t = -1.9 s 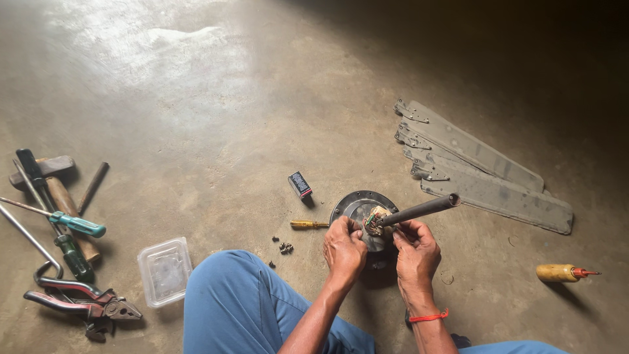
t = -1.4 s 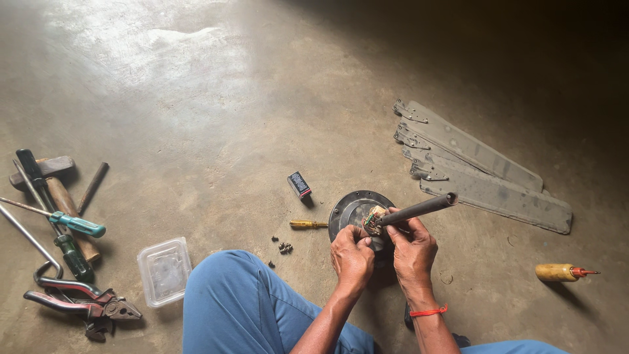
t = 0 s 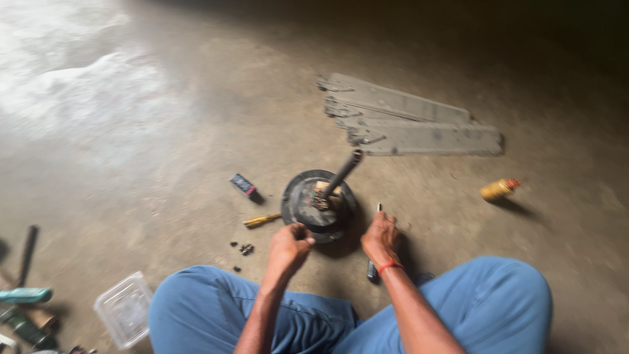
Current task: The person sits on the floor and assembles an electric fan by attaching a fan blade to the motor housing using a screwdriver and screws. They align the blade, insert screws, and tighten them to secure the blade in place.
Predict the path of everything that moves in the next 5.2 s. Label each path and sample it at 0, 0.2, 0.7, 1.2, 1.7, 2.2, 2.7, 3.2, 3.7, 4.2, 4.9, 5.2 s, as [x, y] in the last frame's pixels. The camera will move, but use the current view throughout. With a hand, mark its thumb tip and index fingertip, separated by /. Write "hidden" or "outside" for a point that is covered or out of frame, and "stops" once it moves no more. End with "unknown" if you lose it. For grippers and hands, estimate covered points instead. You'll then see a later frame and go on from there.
yellow oil bottle with red nozzle: [498, 190] [498, 190] [498, 190] [498, 190] [502, 184] [460, 183] [317, 223] [262, 228] [240, 224] [145, 237] [48, 317] [21, 351]
left hand: [309, 238]/[308, 239] [308, 230]/[307, 228] [383, 245]/[384, 244] [463, 210]/[462, 212] [443, 215]/[443, 216] [427, 217]/[427, 213] [317, 254]/[314, 250] [269, 254]/[264, 253] [245, 250]/[236, 245] [166, 260]/[142, 219] [88, 316]/[37, 309] [55, 343]/[7, 350]
right hand: [371, 233]/[379, 217] [374, 236]/[382, 219] [420, 217]/[422, 208] [493, 210]/[510, 203] [489, 185]/[507, 177] [454, 201]/[454, 174] [323, 242]/[316, 207] [275, 257]/[266, 248] [251, 246]/[243, 245] [195, 227]/[193, 222] [154, 242]/[148, 241] [158, 232]/[150, 232]

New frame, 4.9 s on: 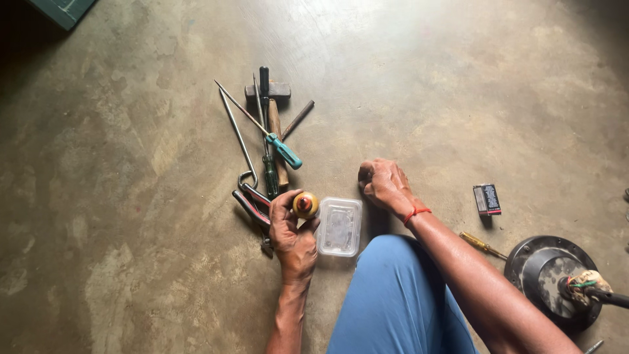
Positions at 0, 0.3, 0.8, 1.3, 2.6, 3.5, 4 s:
yellow oil bottle with red nozzle: [306, 205] [270, 209] [210, 214] [211, 168] hidden [239, 184] [239, 184]
yellow-handled screwdriver: [482, 245] [482, 245] [482, 245] [482, 245] hidden [471, 188] [457, 196]
black-handled screwdriver: [594, 347] [594, 347] [594, 347] hidden outside outside outside
small black and red box: [486, 199] [486, 199] [486, 199] [486, 199] [486, 199] [486, 199] [435, 163]
left hand: [318, 220]/[301, 192] [282, 216]/[263, 200] [224, 219]/[200, 211] [223, 178]/[200, 161] [464, 235]/[472, 224] [451, 196]/[457, 186] [445, 189]/[447, 190]
right hand: [368, 185]/[363, 179] [377, 179]/[370, 174] [378, 182]/[376, 179] [362, 176]/[359, 171] [536, 333]/[549, 329] outside outside/[531, 353]

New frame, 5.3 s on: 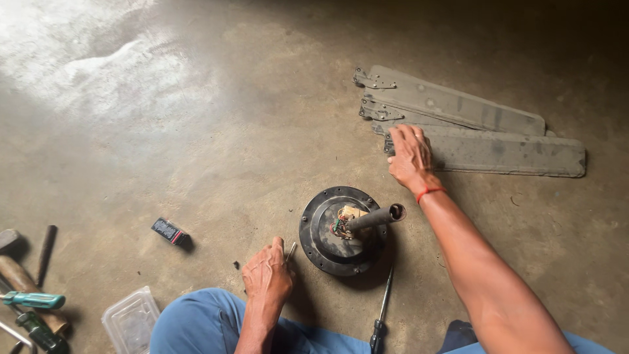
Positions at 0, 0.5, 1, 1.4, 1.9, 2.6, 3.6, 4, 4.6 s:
yellow-handled screwdriver: [291, 252] [291, 250] [270, 281] stops
grey fan blade: [496, 153] [490, 155] [517, 182] [520, 217] [506, 219] [523, 268] [506, 305] [513, 301] [511, 298]
left hand: [286, 269]/[279, 250] [290, 260]/[289, 233] [354, 312]/[359, 287] [421, 241]/[418, 221] [410, 240]/[413, 235] [377, 252]/[381, 244] [375, 271]/[379, 261] [373, 268]/[378, 258] [365, 258]/[377, 256]
right hand: [392, 159]/[391, 130] [395, 158]/[388, 134] [429, 178]/[422, 149] [433, 238]/[412, 211] [431, 247]/[410, 220] [422, 231]/[411, 216] [413, 225]/[409, 221] [412, 225]/[409, 221] [410, 229]/[404, 225]

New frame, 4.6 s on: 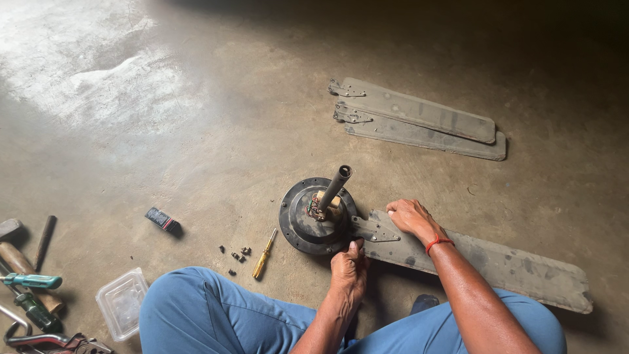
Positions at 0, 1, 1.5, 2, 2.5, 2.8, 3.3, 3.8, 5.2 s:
grey fan blade: [477, 263] [472, 265] [436, 252] [444, 259] [427, 256] [423, 256] [422, 256] [428, 254] [452, 253]
right hand: [392, 214]/[388, 212] [392, 215]/[389, 213] [396, 210]/[395, 208] [329, 241]/[328, 238] [257, 249]/[249, 243] [257, 245]/[247, 242] [258, 243]/[246, 243] [250, 240]/[245, 239] [388, 189]/[384, 186]

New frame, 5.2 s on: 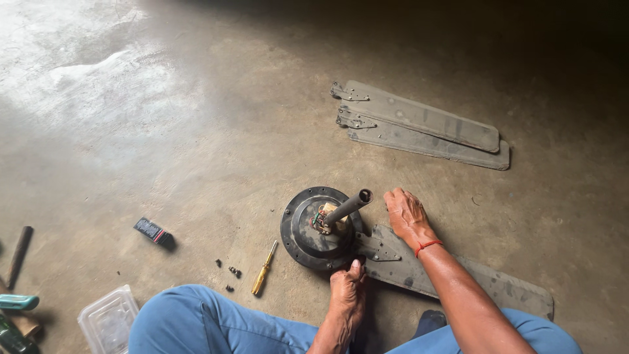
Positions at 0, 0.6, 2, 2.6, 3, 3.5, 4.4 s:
grey fan blade: [464, 277] [464, 274] [468, 283] [481, 285] [480, 284] [480, 284] [474, 284]
small dark screw: hidden [377, 208] [367, 231] [363, 233] [361, 232] hidden hidden
left hand: [357, 260]/[360, 261] [365, 259]/[358, 260] [380, 253]/[384, 256] [380, 252]/[381, 252] [381, 255]/[380, 255] [381, 254]/[382, 253] [381, 253]/[384, 251]
right hand: [394, 205]/[390, 202] [381, 208]/[378, 203] [372, 228]/[370, 223] [375, 227]/[364, 222] stops

